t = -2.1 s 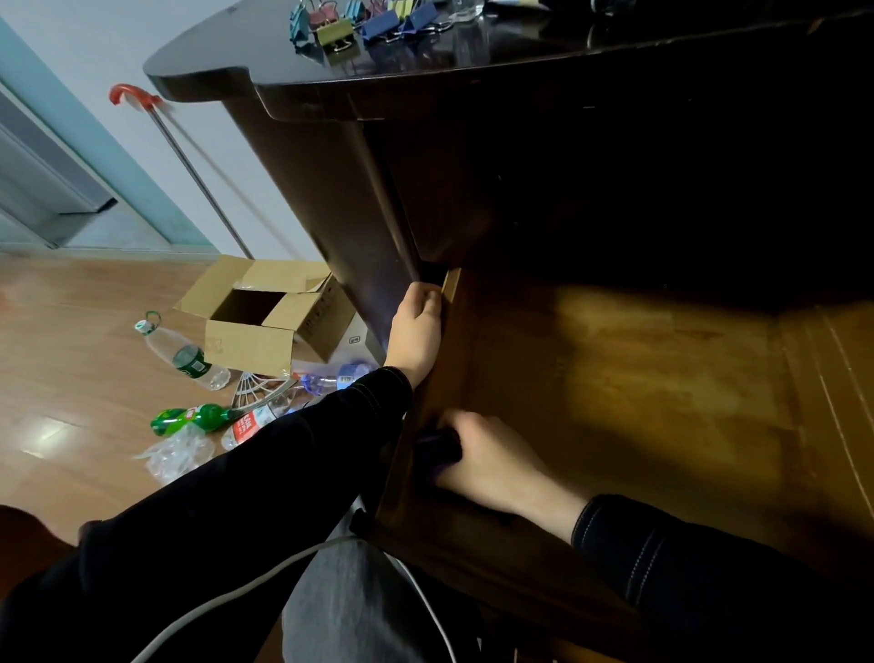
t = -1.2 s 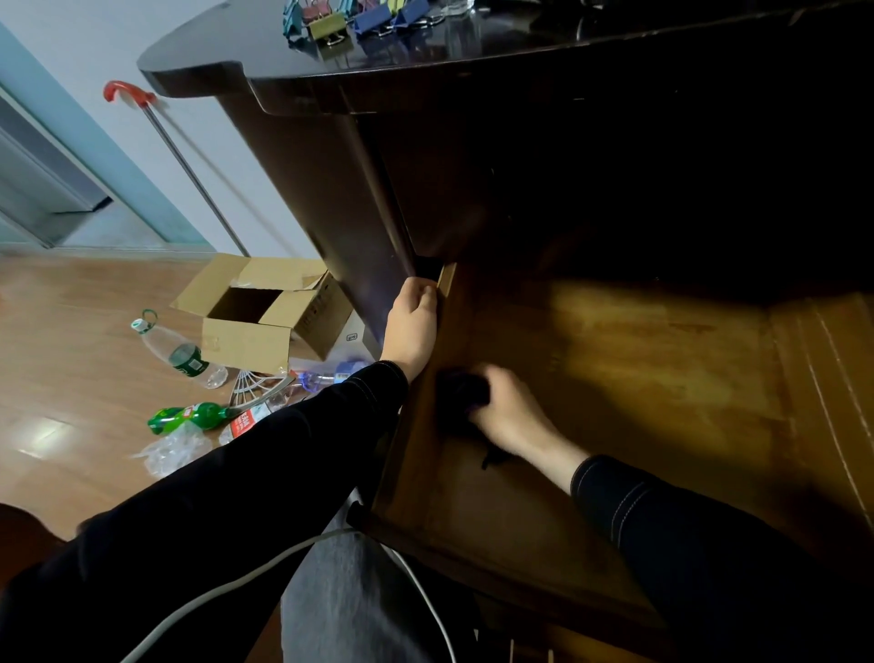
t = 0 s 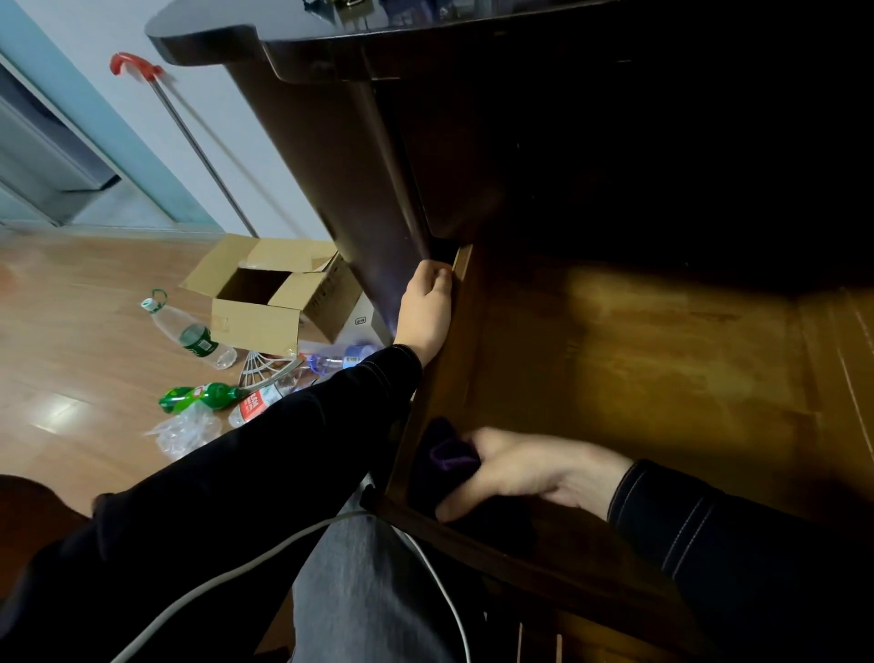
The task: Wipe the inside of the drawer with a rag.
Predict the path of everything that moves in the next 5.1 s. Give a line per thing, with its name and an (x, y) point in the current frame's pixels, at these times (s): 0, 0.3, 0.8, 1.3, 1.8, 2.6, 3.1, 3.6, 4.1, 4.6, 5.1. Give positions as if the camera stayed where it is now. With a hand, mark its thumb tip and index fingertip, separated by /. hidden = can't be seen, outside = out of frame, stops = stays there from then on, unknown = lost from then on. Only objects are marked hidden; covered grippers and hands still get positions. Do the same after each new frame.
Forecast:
purple rag: (448, 465) (450, 448) (452, 455) (492, 387) (494, 389) (671, 399) (698, 357) (684, 367) (735, 343) (784, 321) (813, 311)
left hand: (440, 273)/(453, 276) (440, 273)/(453, 275) (441, 272)/(453, 276) (443, 272)/(454, 278) (441, 272)/(453, 277) (684, 352)/(676, 360) (724, 335)/(705, 335) (703, 374)/(679, 349) (781, 292)/(774, 292) (759, 304)/(744, 279) (789, 290)/(793, 291)
right hand: (435, 520)/(434, 479) (429, 484)/(419, 457) (436, 498)/(437, 462) (460, 382)/(473, 366) (464, 391)/(473, 375) (651, 385)/(647, 346) (782, 372)/(763, 343) outside/(847, 341) outside/(869, 344) stops

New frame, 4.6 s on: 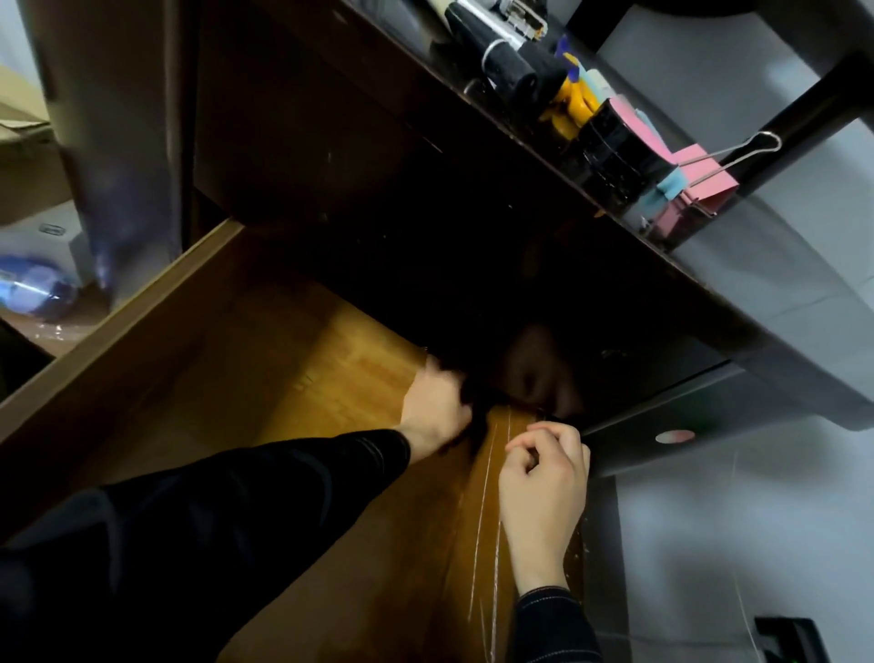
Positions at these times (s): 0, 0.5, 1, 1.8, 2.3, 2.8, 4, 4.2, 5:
purple rag: (472, 417) (490, 417) (499, 407) (500, 410) (499, 411) (490, 427) (511, 423) (485, 433) (512, 434)
left hand: (463, 398)/(464, 374) (484, 396)/(486, 397) (502, 406)/(504, 391) (498, 417)/(507, 405) (508, 418)/(514, 406) (487, 437)/(499, 418) (513, 423)/(525, 415) (484, 442)/(498, 431) (508, 443)/(526, 427)
right hand: (525, 456)/(507, 455) (525, 455)/(509, 456) (527, 455)/(512, 452) (530, 448)/(523, 447) (532, 448)/(524, 446) (533, 448)/(524, 447) (557, 452)/(543, 444) stops

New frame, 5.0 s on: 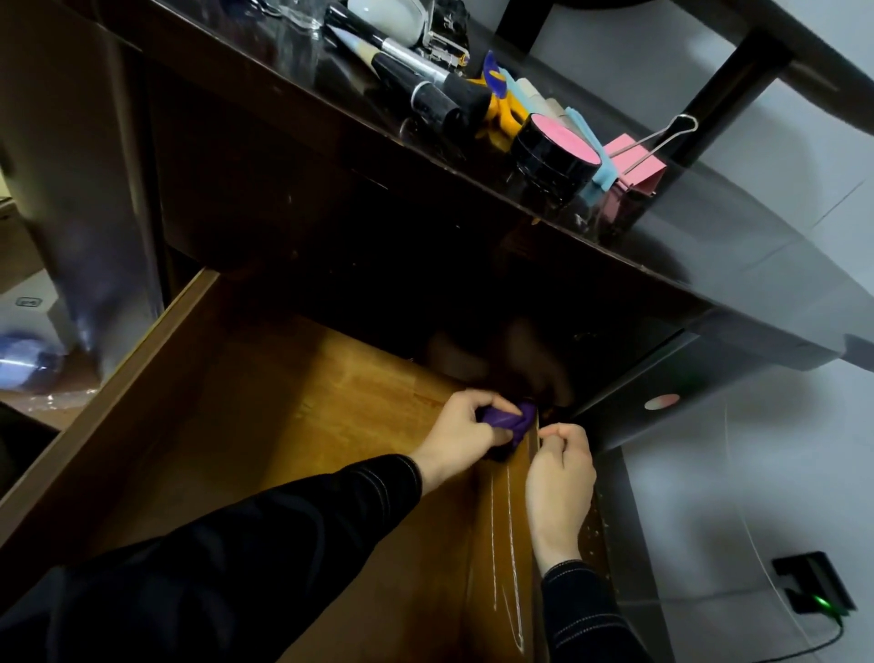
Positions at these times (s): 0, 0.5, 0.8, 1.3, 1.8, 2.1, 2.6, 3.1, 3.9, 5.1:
purple rag: (507, 425) (496, 431) (509, 424) (506, 429) (498, 440) (499, 440) (508, 440) (507, 453) (508, 461) (481, 518)
left hand: (505, 434)/(519, 417) (490, 451)/(503, 433) (509, 440)/(522, 419) (500, 446)/(515, 424) (492, 460)/(508, 440) (499, 456)/(517, 436) (506, 459)/(521, 439) (499, 477)/(514, 459) (503, 485)/(518, 462) (470, 541)/(493, 529)
right hand: (554, 438)/(538, 430) (553, 438)/(537, 431) (555, 438)/(541, 429) (540, 452)/(536, 432) (543, 456)/(551, 440) (542, 457)/(539, 446) (542, 459)/(537, 448) (547, 461)/(537, 450) (555, 465)/(532, 457) (557, 467)/(533, 459)

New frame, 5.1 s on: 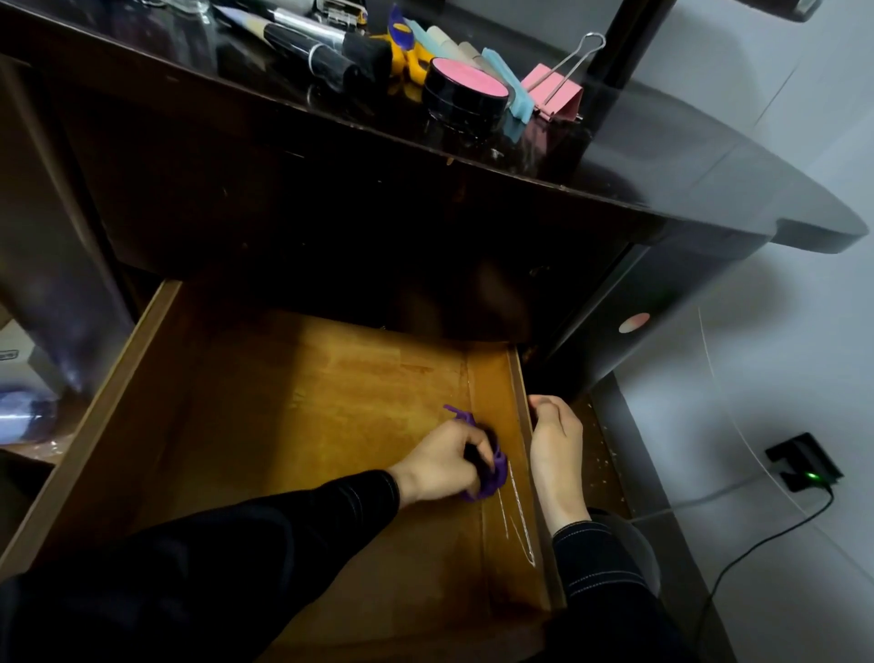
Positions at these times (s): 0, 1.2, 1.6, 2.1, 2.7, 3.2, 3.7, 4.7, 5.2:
purple rag: (482, 462) (487, 482) (484, 493) (486, 495) (497, 495) (491, 507) (485, 522) (504, 519) (506, 543)
left hand: (475, 485)/(494, 469) (477, 505)/(499, 491) (469, 524)/(493, 511) (472, 514)/(499, 503) (488, 516)/(511, 502) (481, 530)/(504, 519) (469, 554)/(494, 551) (494, 535)/(522, 526) (500, 555)/(525, 543)
right hand: (544, 403)/(521, 400) (529, 449)/(529, 437) (547, 444)/(529, 439) (555, 444)/(528, 442) (553, 440)/(528, 439) (550, 443)/(526, 441) (537, 450)/(525, 441) stops

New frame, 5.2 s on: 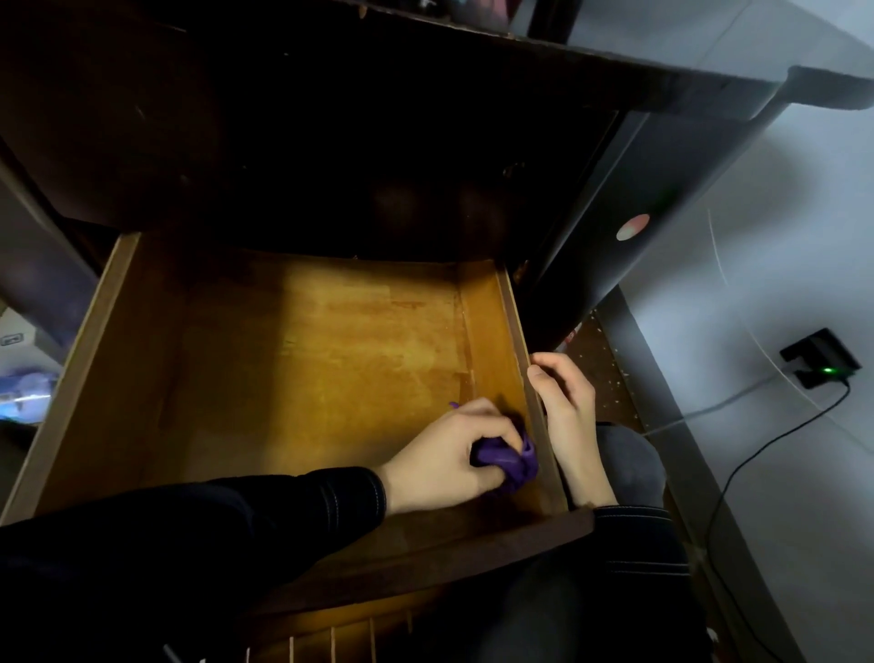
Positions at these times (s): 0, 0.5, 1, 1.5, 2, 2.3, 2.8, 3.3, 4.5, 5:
purple rag: (505, 458) (504, 478) (495, 419) (512, 454) (506, 419) (528, 495) (500, 489) (468, 342) (445, 339) (483, 470)
left hand: (501, 469)/(524, 455) (513, 500)/(516, 483) (515, 422)/(507, 411) (523, 459)/(522, 453) (516, 424)/(513, 418) (545, 507)/(544, 501) (475, 514)/(489, 509) (451, 352)/(463, 342) (453, 387)/(462, 373) (487, 514)/(489, 520)

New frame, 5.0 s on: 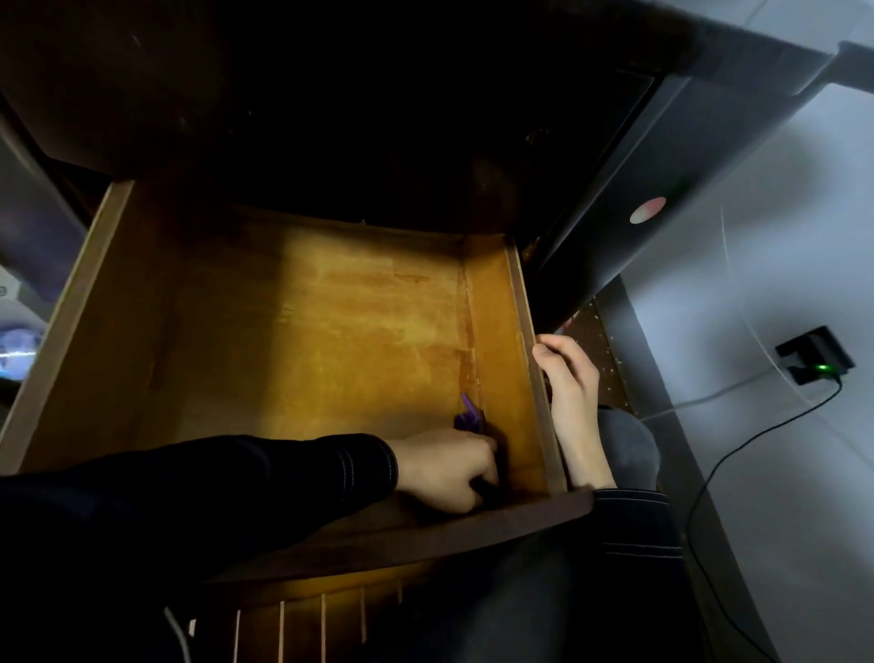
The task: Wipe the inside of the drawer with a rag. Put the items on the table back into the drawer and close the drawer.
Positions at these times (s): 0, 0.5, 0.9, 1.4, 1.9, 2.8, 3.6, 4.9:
purple rag: (479, 448) (471, 406) (482, 370) (473, 310) outside outside stops
left hand: (483, 491)/(484, 498) (482, 381)/(493, 381) (468, 372)/(499, 342) (464, 293)/(462, 256) outside outside unknown
right hand: (540, 348)/(526, 342) (537, 347)/(527, 341) (545, 334)/(542, 313) (479, 337)/(494, 251) outside outside outside outside

